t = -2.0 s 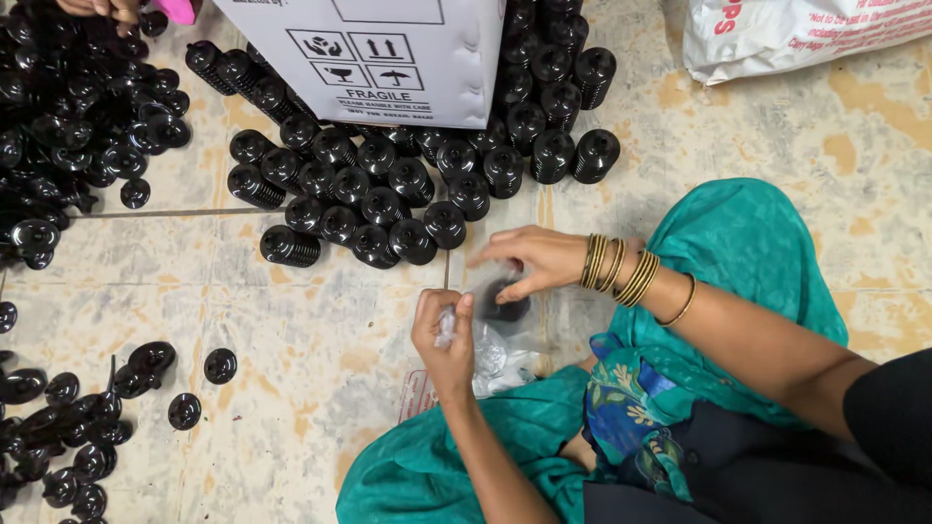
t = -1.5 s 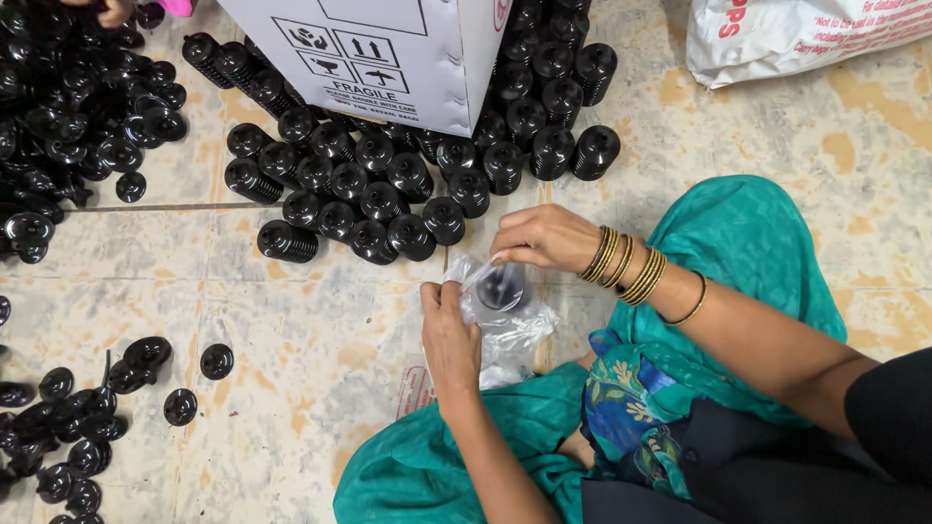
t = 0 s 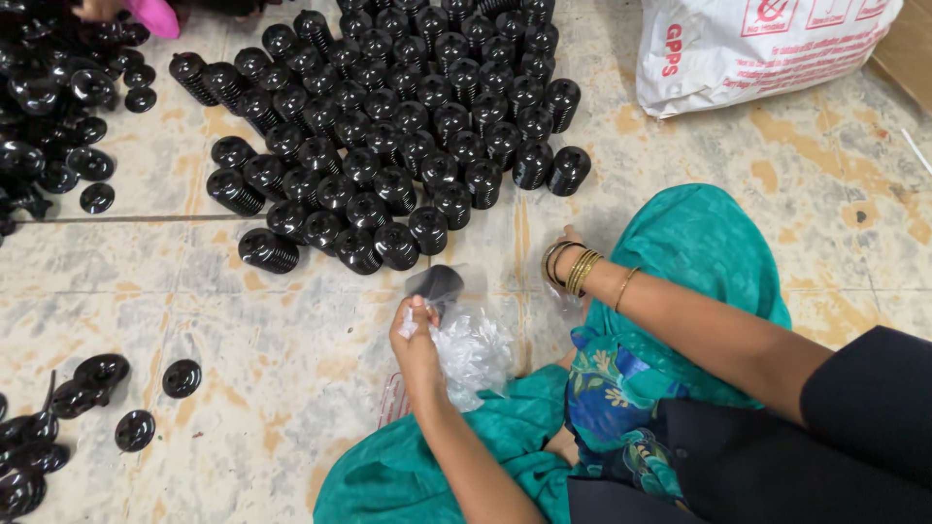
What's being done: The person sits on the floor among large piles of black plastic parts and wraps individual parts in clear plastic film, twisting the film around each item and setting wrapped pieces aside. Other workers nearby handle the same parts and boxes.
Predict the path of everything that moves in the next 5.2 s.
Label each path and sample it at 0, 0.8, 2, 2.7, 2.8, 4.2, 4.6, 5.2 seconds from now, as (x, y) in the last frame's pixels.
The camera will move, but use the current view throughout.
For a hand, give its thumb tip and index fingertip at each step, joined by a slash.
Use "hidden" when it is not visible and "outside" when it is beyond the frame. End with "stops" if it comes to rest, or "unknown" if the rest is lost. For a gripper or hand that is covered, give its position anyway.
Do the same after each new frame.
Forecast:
stack of black plastic discs in clear film: (434, 285) (506, 224) (518, 224) (487, 215) (496, 211) (489, 213) (439, 162) (470, 212)
bunch of clear plastic film: (466, 349) (502, 261) (527, 272) (508, 258) (511, 255) (494, 226) (487, 234) (493, 250)
left hand: (418, 295)/(430, 318) (493, 201)/(492, 209) (480, 217)/(488, 229) (491, 215)/(474, 202) (499, 214)/(482, 201) (465, 200)/(459, 189) (440, 194)/(447, 194) (460, 210)/(464, 212)
right hand: (568, 286)/(556, 269) (506, 205)/(500, 187) (532, 252)/(503, 202) (493, 194)/(483, 176) (500, 178)/(495, 173) (513, 195)/(510, 196) (490, 189)/(490, 186) (500, 224)/(482, 222)

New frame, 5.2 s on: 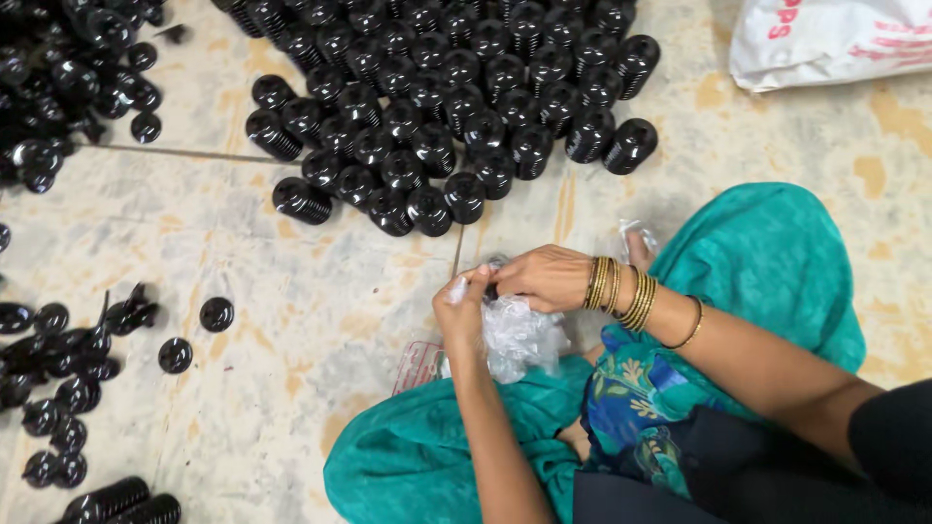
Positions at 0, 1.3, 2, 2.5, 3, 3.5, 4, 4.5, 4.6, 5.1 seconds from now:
stack of black plastic discs in clear film: (495, 277) (526, 297) (478, 273) (489, 265) (500, 257) (511, 250) (517, 243) (510, 244) stops
bunch of clear plastic film: (517, 329) (514, 336) (506, 327) (511, 317) (515, 307) (520, 297) (545, 305) stops
left hand: (483, 271)/(489, 272) (499, 287)/(503, 285) (480, 275)/(484, 278) unknown
right hand: (531, 300)/(509, 293) (504, 276)/(505, 271) (494, 279)/(485, 256) unknown

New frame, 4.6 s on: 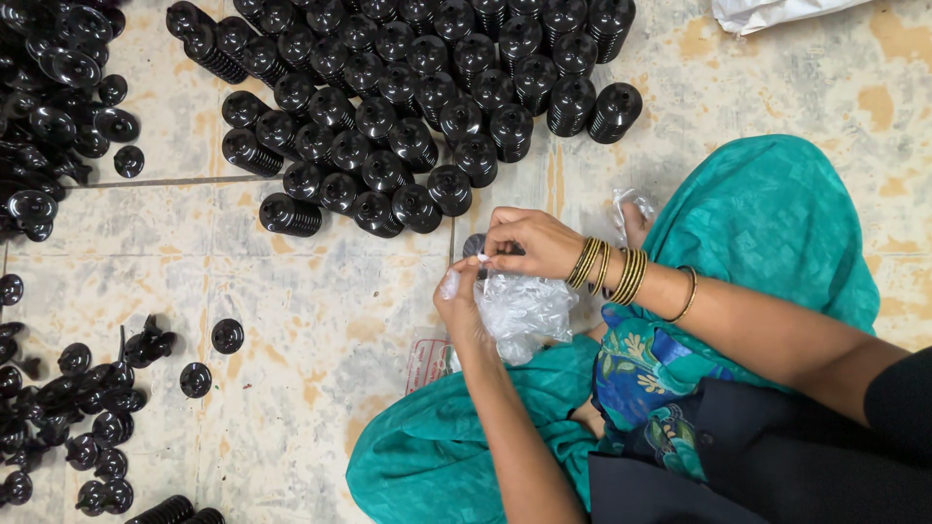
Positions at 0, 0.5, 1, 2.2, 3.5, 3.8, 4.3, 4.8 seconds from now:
left hand: (474, 261)/(476, 258) (475, 260)/(476, 257) (478, 262)/(479, 262) (483, 260)/(483, 260) (481, 257)/(483, 256) (486, 252)/(486, 256) (484, 253)/(487, 256) (492, 254)/(493, 256)
right hand: (492, 269)/(495, 256) (494, 263)/(496, 248) (495, 267)/(503, 258) (502, 265)/(502, 255) (503, 260)/(502, 250) (503, 258)/(503, 250) (505, 266)/(503, 255) (505, 249)/(503, 243)

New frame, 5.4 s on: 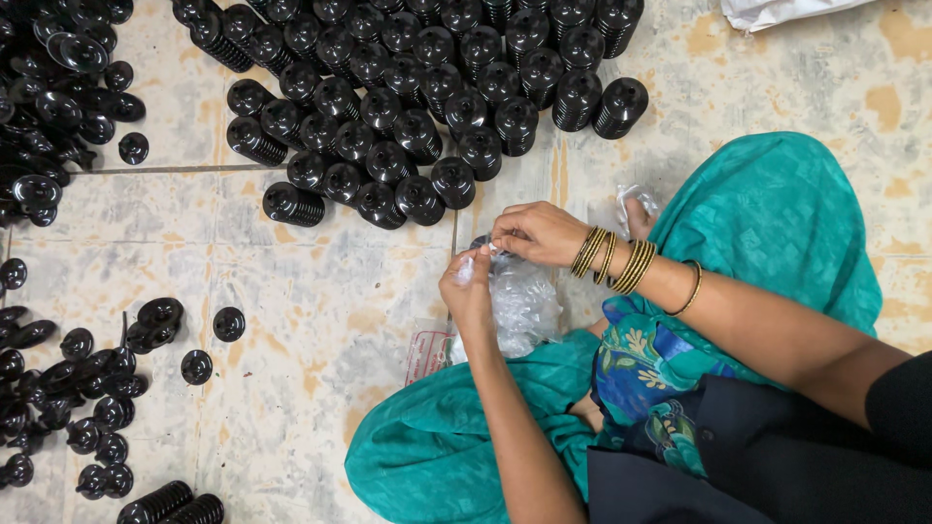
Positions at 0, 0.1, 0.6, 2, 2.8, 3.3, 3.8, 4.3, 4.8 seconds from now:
stack of black plastic discs in clear film: (486, 250) (488, 250) (482, 249) (486, 250) (497, 265) (505, 274) (501, 281) (498, 288) (494, 295)
bunch of clear plastic film: (518, 303) (518, 301) (520, 301) (497, 301) (514, 316) (516, 321) (504, 322) (496, 333) (498, 323)
left hand: (486, 248)/(485, 252) (485, 247)/(485, 250) (475, 251)/(478, 255) (477, 257)/(473, 254) (483, 255)/(480, 253) (488, 273)/(488, 272) (481, 276)/(478, 275) (472, 283)/(469, 282) (481, 283)/(478, 280)
right hand: (498, 246)/(499, 241) (497, 243)/(502, 240) (501, 260)/(496, 252) (511, 258)/(516, 248) (479, 281)/(478, 269) (500, 270)/(486, 258) (495, 275)/(489, 259) (485, 285)/(480, 269) (491, 281)/(489, 271)

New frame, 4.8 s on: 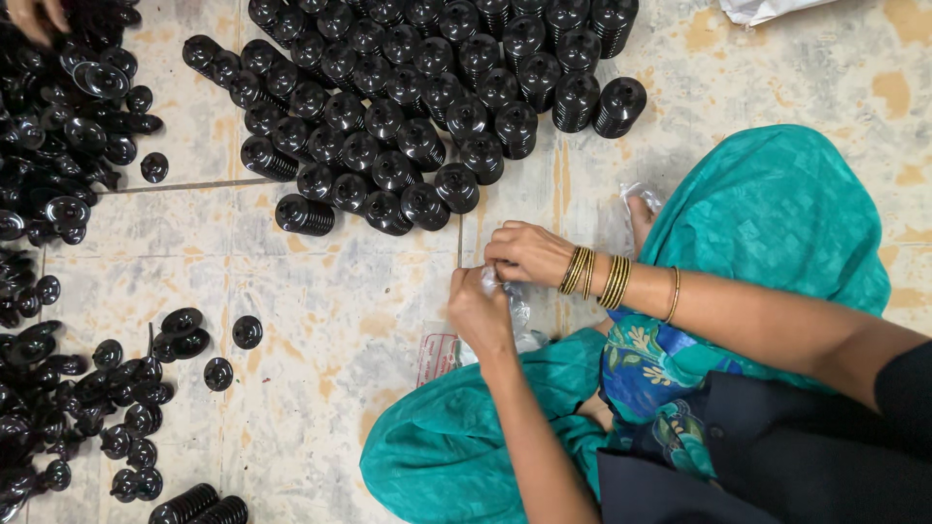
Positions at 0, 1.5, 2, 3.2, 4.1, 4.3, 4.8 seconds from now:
stack of black plastic discs in clear film: (502, 285) (504, 273) (537, 280) hidden hidden hidden hidden
stack of black plastic discs: (619, 106) (619, 106) (619, 106) (529, 203) (528, 180) stops
bunch of clear plastic film: (507, 311) (499, 313) (518, 323) (497, 275) (475, 245) (495, 239) (514, 249)
left hand: (490, 274)/(487, 271) (475, 275)/(470, 272) (482, 269)/(476, 262) (477, 275)/(449, 237) (461, 218)/(469, 211) (465, 220)/(469, 212) (468, 224)/(476, 214)
right hand: (500, 272)/(497, 262) (517, 255)/(516, 243) (530, 294)/(499, 248) (517, 215)/(502, 174) (506, 248)/(473, 232) (495, 204)/(486, 179) (527, 181)/(530, 180)

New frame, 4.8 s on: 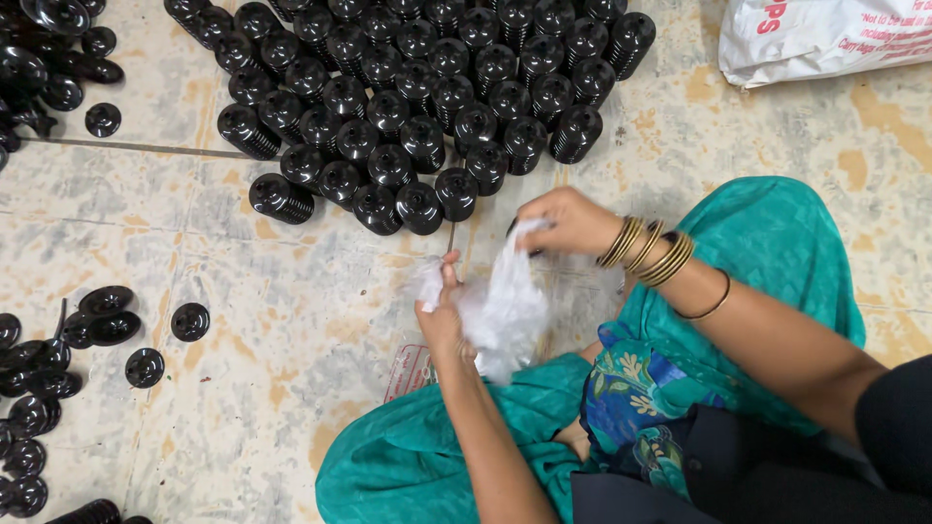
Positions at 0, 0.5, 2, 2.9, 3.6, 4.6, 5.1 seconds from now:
bunch of clear plastic film: (498, 303) (496, 302) (520, 303) (521, 299) (523, 301) (515, 299) (514, 298)
left hand: (453, 269)/(461, 258) (467, 261)/(477, 266) (494, 259)/(488, 256) (477, 262)/(476, 258) (495, 263)/(491, 260) (491, 264)/(486, 263) (459, 266)/(463, 261)
right hand: (522, 235)/(524, 234) (509, 245)/(490, 222) (512, 264)/(511, 246) (510, 243)/(508, 244) (511, 246)/(504, 248) (513, 249)/(521, 256) (521, 240)/(504, 235)

